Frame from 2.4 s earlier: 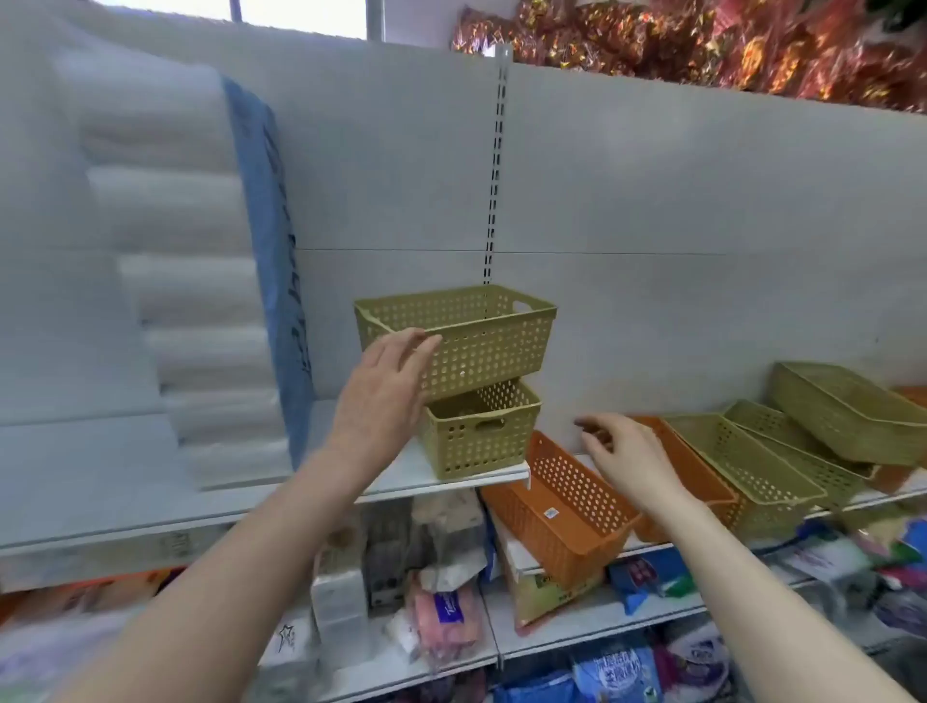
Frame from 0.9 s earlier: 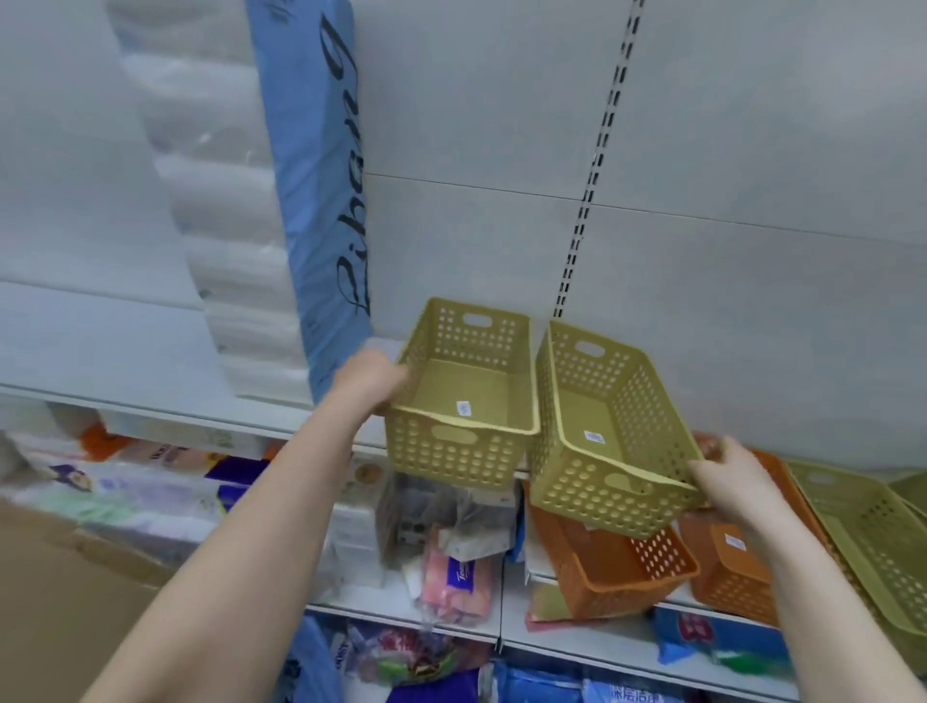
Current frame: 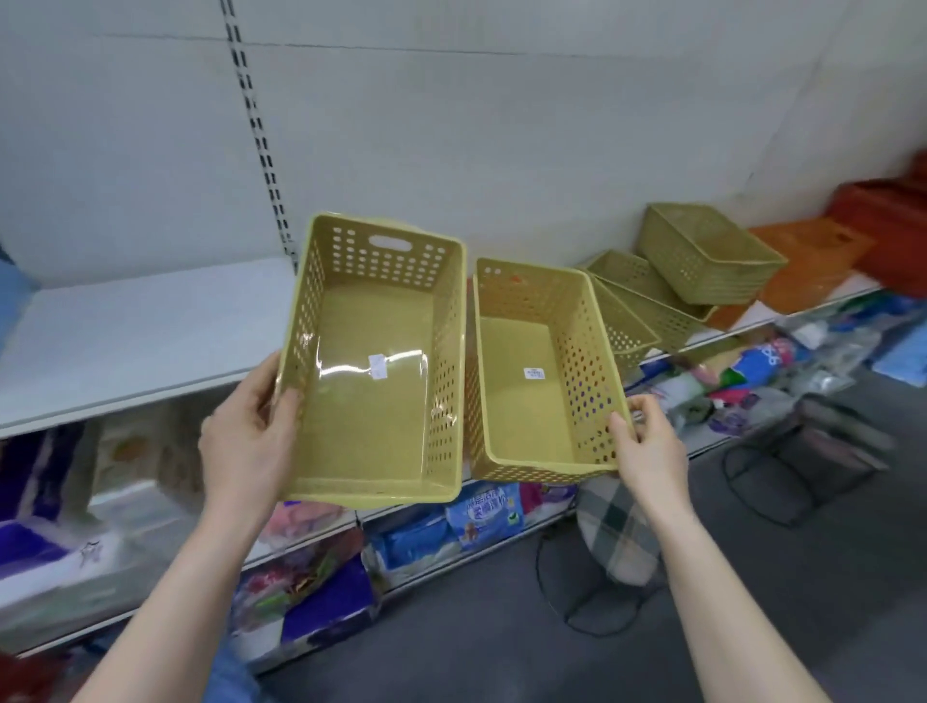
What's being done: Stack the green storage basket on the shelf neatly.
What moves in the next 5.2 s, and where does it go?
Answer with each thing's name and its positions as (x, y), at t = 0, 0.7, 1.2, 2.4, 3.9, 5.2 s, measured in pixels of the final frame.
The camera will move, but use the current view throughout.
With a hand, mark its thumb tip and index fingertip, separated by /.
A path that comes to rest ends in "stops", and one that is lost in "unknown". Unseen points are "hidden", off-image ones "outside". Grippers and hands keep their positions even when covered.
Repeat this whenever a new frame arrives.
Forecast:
green storage basket: (377, 362) (500, 305) (499, 282) (626, 239) (624, 351) (624, 351)
green storage basket: (542, 374) (643, 255) (596, 303) (681, 313) stops
green storage basket: (707, 254) (707, 254) (707, 254) (707, 254) (704, 253) (597, 299)
left hand: (289, 392)/(286, 347) (467, 320)/(452, 293) (486, 282)/(465, 268) (639, 334)/(610, 314) (619, 330)/(601, 298) (654, 332)/(612, 295)
right hand: (615, 412)/(617, 413) (691, 273)/(688, 263) (656, 319)/(643, 315) (657, 223)/(649, 212) (763, 254)/(764, 254) (656, 289)/(638, 271)

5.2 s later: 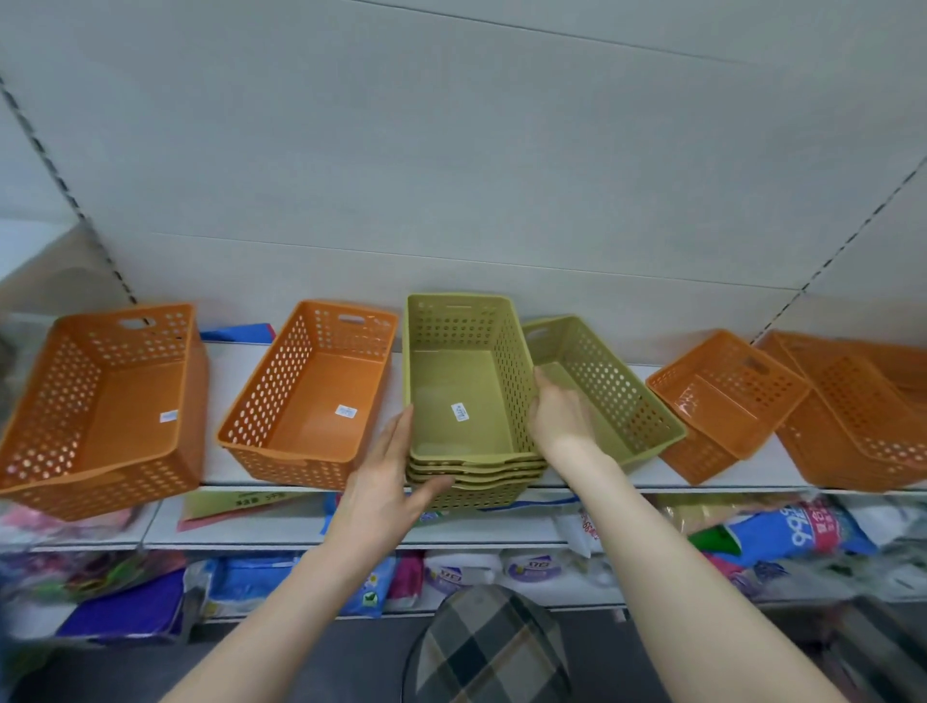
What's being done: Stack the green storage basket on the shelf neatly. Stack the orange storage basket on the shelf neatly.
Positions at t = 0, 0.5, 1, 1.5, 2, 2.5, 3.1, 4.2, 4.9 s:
green storage basket: (471, 497) (471, 497) (471, 497) (471, 497) (471, 497) (480, 496) (537, 487) (489, 423) (489, 423)
green storage basket: (608, 391) (587, 400) (593, 402) (574, 311) (481, 355) (490, 374) (554, 367) (520, 346) (520, 346)
orange storage basket: (113, 409) (113, 409) (113, 409) (113, 409) (113, 409) (113, 409) (113, 409) (132, 404) (242, 420)
orange storage basket: (314, 391) (314, 391) (314, 391) (314, 391) (314, 391) (314, 391) (314, 391) (320, 391) (286, 294)
left hand: (454, 474)/(413, 394) (460, 459)/(424, 426) (480, 456)/(420, 413) (476, 464)/(400, 409) (464, 464)/(419, 402) (464, 439)/(425, 398) (531, 403)/(498, 354) (90, 453)/(47, 412) (169, 458)/(153, 406)
right hand: (542, 398)/(534, 362) (653, 395)/(642, 379) (634, 366)/(628, 359) (640, 283)/(630, 288) (543, 325)/(539, 336) (523, 359)/(524, 354) (596, 335)/(581, 320) (354, 398)/(377, 377) (351, 300)/(353, 284)

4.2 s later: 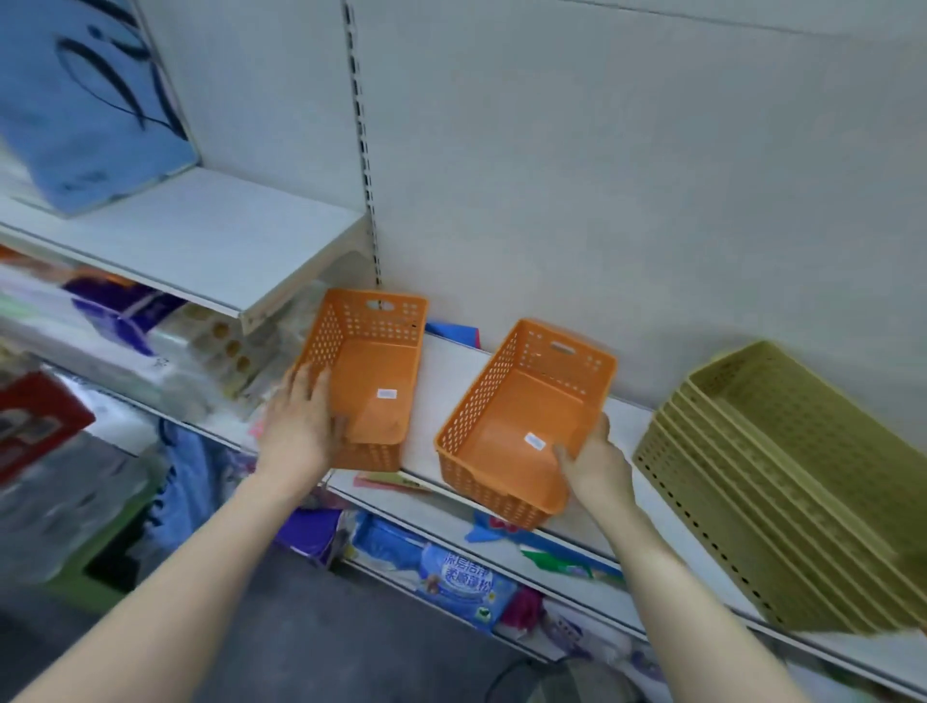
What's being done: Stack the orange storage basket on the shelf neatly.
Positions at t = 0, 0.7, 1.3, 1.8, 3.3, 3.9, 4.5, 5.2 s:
green storage basket: (811, 464) (811, 464) (811, 464) (811, 464) (761, 449) (721, 443) stops
orange storage basket: (362, 377) (439, 420) (447, 513) (454, 520) outside outside hidden hidden
orange storage basket: (526, 420) (537, 325) (470, 413) (472, 418) outside outside outside outside
left hand: (339, 421)/(318, 375) (396, 449)/(392, 396) (389, 431)/(408, 440) (397, 419)/(417, 437) outside outside outside outside
right hand: (561, 442)/(587, 425) (609, 351)/(610, 332) (521, 424)/(535, 418) (521, 415)/(533, 420) outside outside outside outside

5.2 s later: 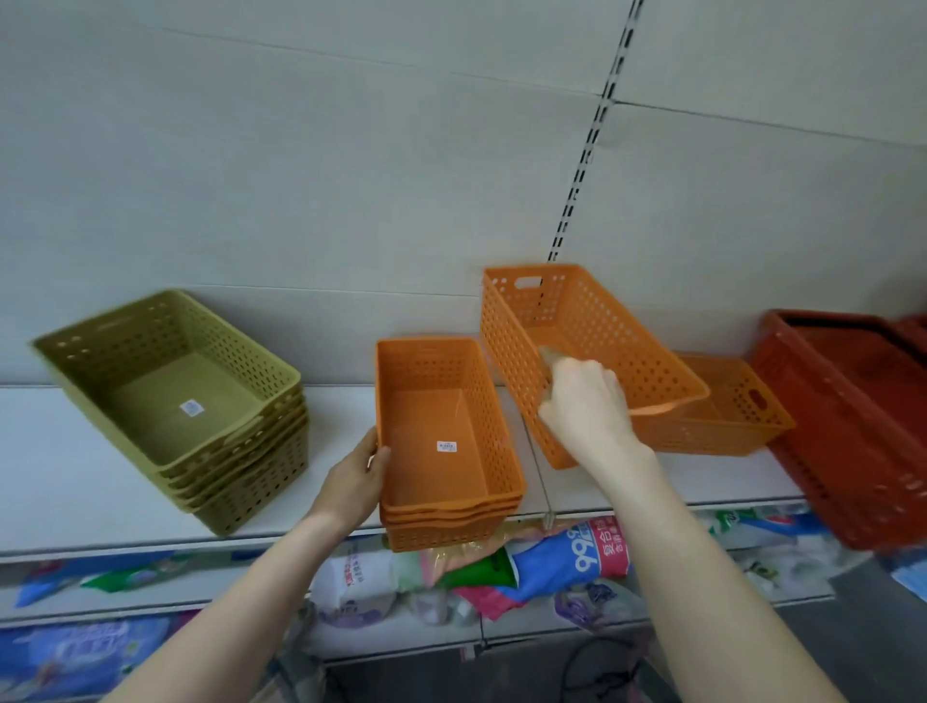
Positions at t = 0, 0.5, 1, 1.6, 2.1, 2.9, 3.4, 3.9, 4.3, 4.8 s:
orange storage basket: (446, 536) (446, 536) (446, 536) (451, 554) (497, 496) (521, 470) (507, 538) (517, 536) (523, 539) (524, 532)
orange storage basket: (587, 355) (476, 376) (443, 400) (445, 428) (492, 405) (504, 391) (497, 430) (483, 438) (527, 497) hidden
orange storage basket: (724, 406) (724, 406) (724, 406) (724, 406) (724, 406) (670, 422) (682, 379) (578, 319) (499, 402) (499, 411)
left hand: (388, 442)/(397, 421) (372, 450)/(386, 438) (374, 447)/(395, 449) (400, 453)/(384, 411) (483, 431)/(467, 442) (508, 426)/(489, 433) (460, 422)/(410, 399) (446, 420)/(435, 396) (437, 403)/(450, 415) (469, 421)/(449, 398)
right hand: (560, 387)/(538, 364) (405, 382)/(436, 361) (518, 414)/(512, 410) (527, 441)/(509, 413) (597, 365)/(594, 370) (677, 457)/(721, 442) (751, 411)/(755, 377) (665, 316)/(646, 280) (577, 380)/(550, 360) (543, 396)/(534, 374)

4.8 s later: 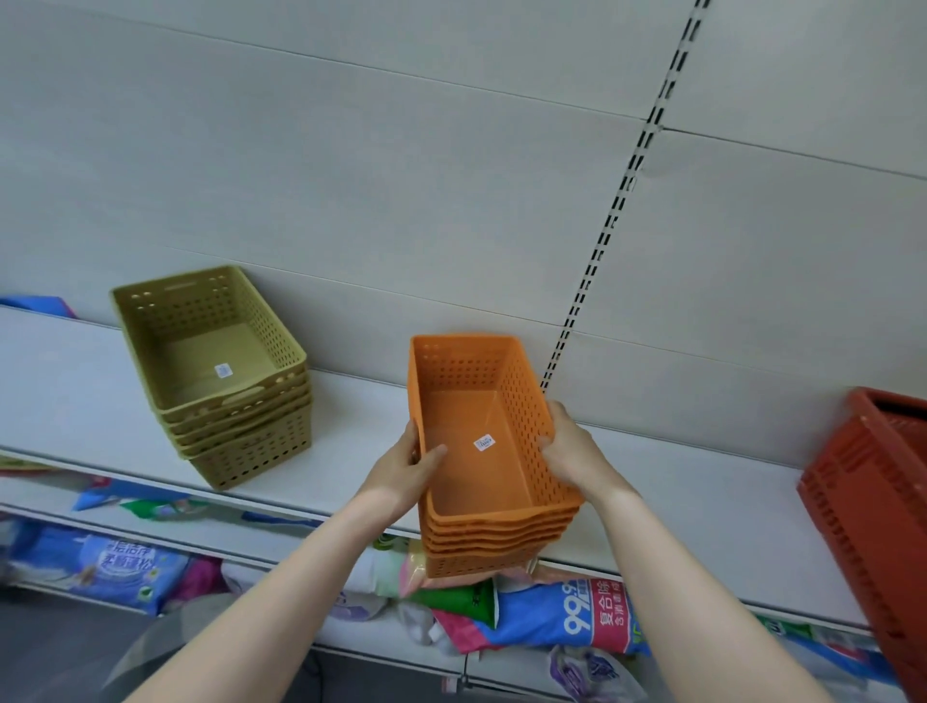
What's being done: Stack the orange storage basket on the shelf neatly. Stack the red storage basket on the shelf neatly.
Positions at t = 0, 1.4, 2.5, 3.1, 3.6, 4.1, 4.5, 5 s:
green storage basket: (253, 454) (253, 454) (285, 502) (289, 498) (278, 527) hidden hidden hidden
green storage basket: (210, 351) (210, 351) (354, 387) (370, 385) (348, 347) stops
orange storage basket: (481, 565) (386, 513) (449, 517) (469, 529) (494, 533) stops
orange storage basket: (482, 432) (458, 409) (478, 407) (465, 406) outside stops
red shopping basket: (876, 522) (876, 522) (876, 522) (876, 522) (876, 522) (876, 522) outside outside
left hand: (444, 435)/(436, 408) (188, 397)/(192, 359) (231, 421)/(268, 399) (257, 398)/(287, 362) (504, 480)/(524, 443) (926, 606)/outside outside outside
right hand: (534, 427)/(533, 403) (309, 361)/(328, 346) (454, 420)/(461, 417) (455, 400)/(464, 410) (716, 562)/(717, 523) outside outside outside

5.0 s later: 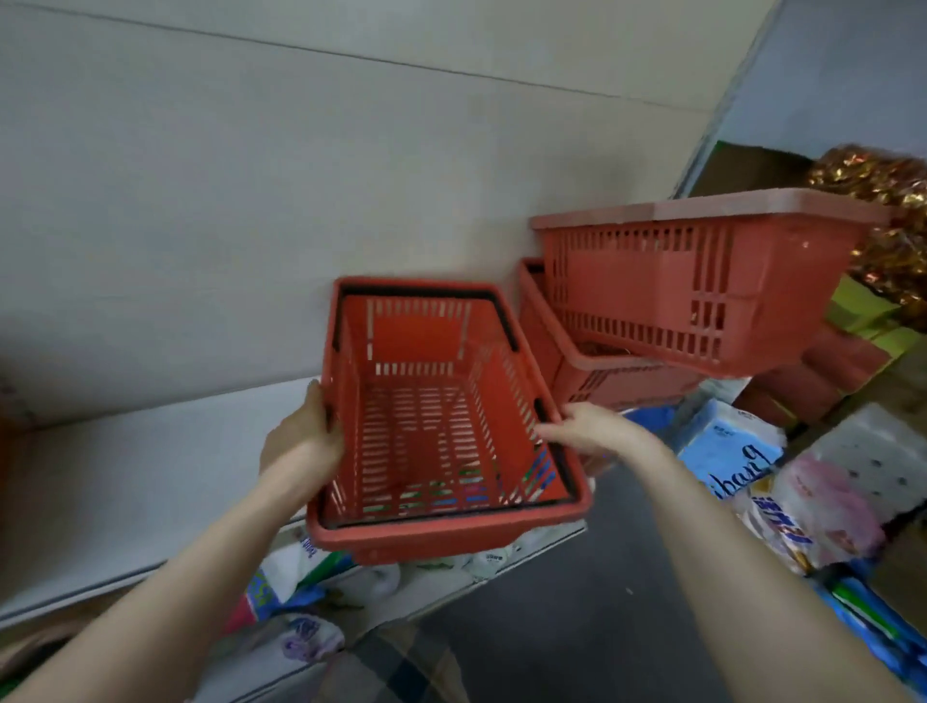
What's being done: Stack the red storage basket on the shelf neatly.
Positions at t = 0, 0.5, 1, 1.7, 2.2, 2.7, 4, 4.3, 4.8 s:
red shopping basket: (437, 417) (350, 457) (327, 408) (316, 390) (348, 455) stops
red shopping basket: (695, 283) (695, 283) (695, 283) (667, 282) (655, 309) (651, 277) (359, 253) (328, 297) (323, 368)
left hand: (350, 414)/(339, 403) (192, 555)/(222, 461) (250, 480)/(233, 481) (381, 404)/(343, 378) (668, 192)/(626, 252) (713, 215)/(689, 212) (5, 300)/(45, 313) (12, 346)/(52, 367) (100, 409)/(92, 382)
right hand: (539, 432)/(552, 430) (447, 375)/(433, 362) (432, 351)/(421, 324) (764, 239)/(797, 193) (828, 201)/(798, 213) (852, 229)/(846, 251) (540, 196)/(549, 161) (465, 217)/(467, 198) (454, 331)/(437, 302)

